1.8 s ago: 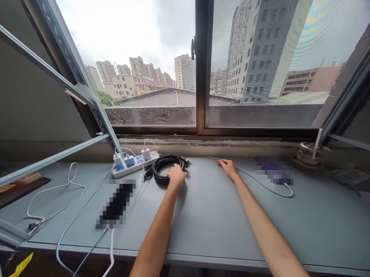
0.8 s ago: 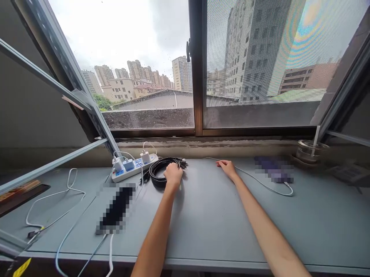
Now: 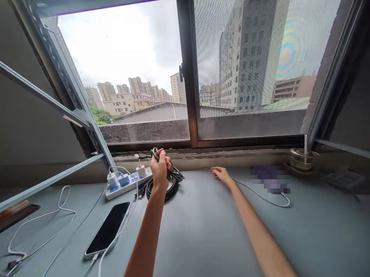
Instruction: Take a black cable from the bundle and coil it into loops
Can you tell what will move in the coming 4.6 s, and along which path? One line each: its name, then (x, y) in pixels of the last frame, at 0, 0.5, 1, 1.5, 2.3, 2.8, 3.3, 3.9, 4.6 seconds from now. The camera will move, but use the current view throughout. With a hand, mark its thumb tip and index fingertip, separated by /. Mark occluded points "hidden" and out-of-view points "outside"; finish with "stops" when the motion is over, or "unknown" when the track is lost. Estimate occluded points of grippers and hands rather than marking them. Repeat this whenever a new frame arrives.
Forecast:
black HDMI cable: (162, 160) (202, 164) (210, 155) (215, 145) (216, 162) (224, 169) (234, 160) (246, 159) (246, 159)
left hand: (163, 148)/(166, 151) (198, 130)/(204, 133) (199, 133)/(206, 134) (174, 131)/(184, 132) (200, 140)/(217, 150) (168, 208)/(182, 211) unknown
right hand: (210, 168)/(210, 170) (200, 153)/(194, 158) (211, 142)/(211, 139) (260, 132)/(253, 124) (206, 168)/(211, 137) (215, 155)/(218, 139) (227, 147)/(233, 129) (238, 146)/(247, 127) (239, 146)/(248, 128)

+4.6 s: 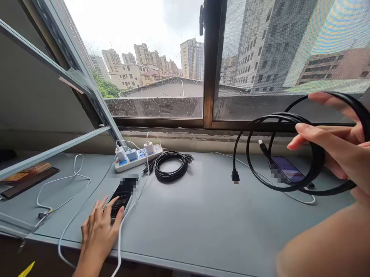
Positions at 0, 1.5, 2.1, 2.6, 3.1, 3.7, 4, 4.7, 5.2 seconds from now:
black HDMI cable: (295, 146) (285, 141) (267, 172) (250, 149) (242, 150) (240, 156) (245, 144) (245, 147) (235, 136)
right hand: (293, 126)/(307, 100) (289, 119)/(298, 91) (294, 124)/(277, 111) unknown

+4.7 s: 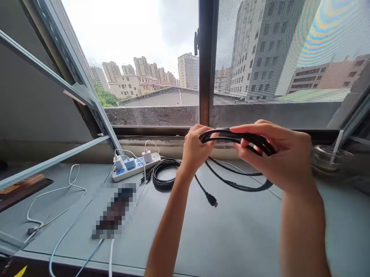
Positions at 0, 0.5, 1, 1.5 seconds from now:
black HDMI cable: (237, 154) (227, 145) (255, 136) (250, 123)
left hand: (215, 132)/(218, 135) (203, 115)/(194, 148) (236, 147)/(234, 180) (225, 131)/(235, 133)
right hand: (238, 145)/(232, 131) (233, 132)/(234, 114) (272, 127)/(286, 95) (271, 127)/(282, 106)

